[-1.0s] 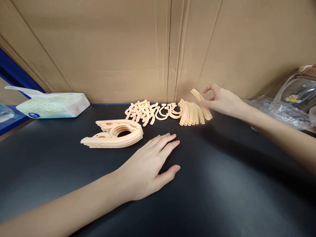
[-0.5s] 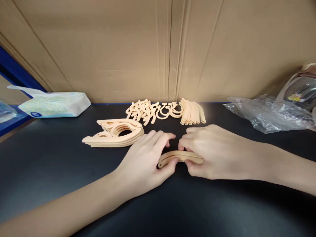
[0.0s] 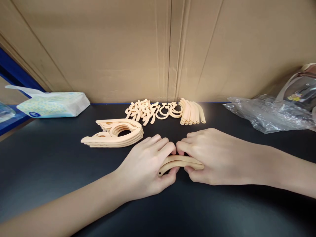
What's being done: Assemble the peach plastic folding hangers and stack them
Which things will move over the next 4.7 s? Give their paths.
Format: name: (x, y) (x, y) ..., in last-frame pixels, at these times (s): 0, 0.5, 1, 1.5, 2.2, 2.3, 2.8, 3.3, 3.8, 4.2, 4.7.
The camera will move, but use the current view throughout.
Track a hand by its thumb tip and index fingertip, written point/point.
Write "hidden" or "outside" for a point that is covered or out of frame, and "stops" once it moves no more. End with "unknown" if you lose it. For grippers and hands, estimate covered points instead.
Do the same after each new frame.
long curved peach hanger arm: (181, 164) (181, 167) (181, 168) (185, 169) (185, 171) (185, 171) (186, 179) stops
long curved peach hanger arm: (180, 158) (180, 161) (180, 162) (182, 162) (181, 163) (181, 164) (181, 171) (181, 169) stops
peach plastic hanger hook: hidden hidden hidden hidden (171, 111) (171, 111) (177, 125) (190, 144) stops
left hand: (174, 164)/(171, 162) (172, 170)/(170, 166) (174, 171)/(169, 166) (183, 177)/(181, 147) (176, 171)/(175, 165) (176, 171)/(175, 166) (175, 183)/(173, 174) (174, 180)/(173, 174) (170, 140)/(168, 124) (136, 100)/(128, 102) (133, 109)/(130, 111)
right hand: (194, 164)/(199, 164) (191, 168)/(198, 167) (191, 169)/(200, 166) (189, 137)/(194, 141) (173, 114)/(182, 119) (173, 113)/(181, 119) (183, 133)/(188, 137) (198, 156)/(201, 158) (200, 154)/(200, 157) stops

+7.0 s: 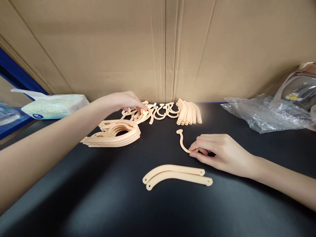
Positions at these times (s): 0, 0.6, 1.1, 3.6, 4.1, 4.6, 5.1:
peach plastic hanger hook: (182, 145) (185, 140) (185, 140) (185, 140) (185, 140) (186, 143) (191, 144)
short peach hanger end clips: (139, 115) (162, 141) (160, 144) (159, 144) (159, 144) (159, 144) (165, 141)
left hand: (149, 111)/(142, 112) (177, 135)/(173, 131) (170, 143)/(167, 141) unknown
right hand: (194, 152)/(193, 155) (196, 147)/(197, 150) (196, 147)/(196, 151) (196, 148)/(197, 151) (196, 147)/(195, 150) (199, 138)/(186, 134) (197, 136)/(187, 134)

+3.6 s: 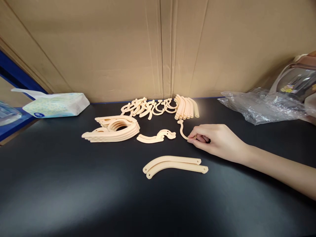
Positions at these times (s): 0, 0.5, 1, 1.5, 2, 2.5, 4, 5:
long curved peach hanger arm: (176, 165) (176, 165) (176, 165) (176, 165) (176, 165) (176, 165) (130, 167) (153, 146)
peach plastic hanger hook: (182, 132) (182, 133) (182, 135) (188, 136) (189, 137) (189, 137) (192, 125) (188, 127)
short peach hanger end clips: (157, 138) (157, 138) (157, 138) (163, 134) (161, 135) (158, 136) stops
right hand: (193, 139)/(193, 142) (192, 139)/(192, 141) (195, 129)/(182, 126) (193, 128)/(183, 127) (193, 132)/(186, 133) (192, 131)/(188, 134) (191, 128)/(193, 131) (185, 138)/(181, 126)

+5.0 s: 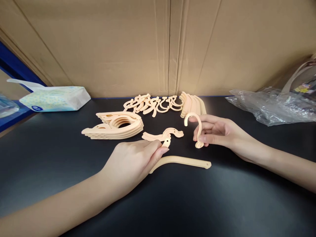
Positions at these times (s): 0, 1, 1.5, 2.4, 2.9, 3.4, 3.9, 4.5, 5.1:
long curved peach hanger arm: (159, 145) (165, 151) (172, 151) (170, 150) (169, 150) (168, 149) (157, 155) (145, 155) (143, 170)
long curved peach hanger arm: (179, 160) (179, 160) (179, 160) (179, 160) (179, 160) (179, 160) (179, 160) (180, 162) (184, 151)
peach plastic hanger hook: (199, 125) (189, 121) (186, 124) (186, 126) (187, 125) (187, 125) (184, 128) (169, 124) (170, 128)
left hand: (162, 148)/(153, 157) (166, 153)/(169, 154) (168, 152)/(171, 153) (170, 151)/(170, 149) (169, 151)/(170, 149) (169, 152)/(170, 149) (168, 153)/(168, 149) (165, 147)/(164, 147) (168, 145)/(164, 154)
right hand: (196, 137)/(191, 124) (186, 129)/(182, 119) (185, 131)/(179, 118) (183, 133)/(179, 115) (183, 133)/(181, 118) (183, 132)/(181, 118) (181, 137)/(178, 119) (178, 165)/(178, 157) (187, 151)/(182, 155)

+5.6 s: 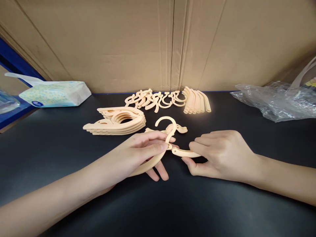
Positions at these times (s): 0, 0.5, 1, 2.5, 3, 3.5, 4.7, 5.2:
long curved peach hanger arm: (143, 169) (143, 168) (144, 169) (155, 165) (152, 166) (119, 151) (122, 147) (116, 147)
long curved peach hanger arm: (192, 154) (190, 150) (188, 153) (193, 158) (195, 157) (196, 148) (193, 145) (186, 133)
peach plastic hanger hook: (173, 129) (176, 129) (177, 130) (184, 131) (186, 134) (189, 140) (192, 141) (182, 134)
left hand: (173, 143)/(176, 148) (173, 144)/(178, 150) (174, 147)/(178, 152) (175, 152)/(180, 162) (170, 158)/(167, 168) (172, 164)/(165, 168) (169, 169)/(179, 163) (169, 159)/(175, 151)
right hand: (186, 151)/(203, 158) (184, 151)/(197, 152) (183, 156)/(197, 156) (184, 159)/(202, 161) (180, 160)/(204, 158) (177, 164)/(197, 142) (180, 169)/(185, 131) (185, 149)/(182, 131)

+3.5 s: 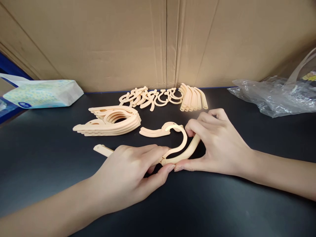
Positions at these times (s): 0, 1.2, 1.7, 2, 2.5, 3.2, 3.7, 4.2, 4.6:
long curved peach hanger arm: (110, 153) (113, 149) (105, 150) (162, 167) (172, 161) (176, 142) (180, 147) (182, 149) (174, 150)
long curved peach hanger arm: (193, 147) (189, 144) (181, 131) (183, 126) (190, 115) (184, 115) (182, 122) stops
peach plastic hanger hook: (185, 139) (188, 140) (177, 133) (179, 130) (184, 119) (184, 119) (181, 127) (179, 127) (178, 127)
short peach hanger end clips: (160, 131) (160, 131) (160, 131) (160, 131) (160, 131) (160, 131) (163, 133) (154, 139) (153, 140)
left hand: (167, 165)/(160, 169) (164, 170)/(174, 163) (163, 160)/(170, 151) (172, 168)/(173, 155) (171, 162)/(166, 158) (172, 163)/(172, 128) (161, 153)/(163, 134) (147, 151)/(149, 150) (139, 155)/(147, 151)
right hand: (172, 165)/(193, 141) (175, 170)/(180, 130) (180, 149)/(177, 130) (185, 140)/(181, 137) (195, 127)/(188, 128) (197, 121)/(190, 125) (193, 127)/(190, 132) (195, 123)/(187, 126) (179, 157)/(177, 148)

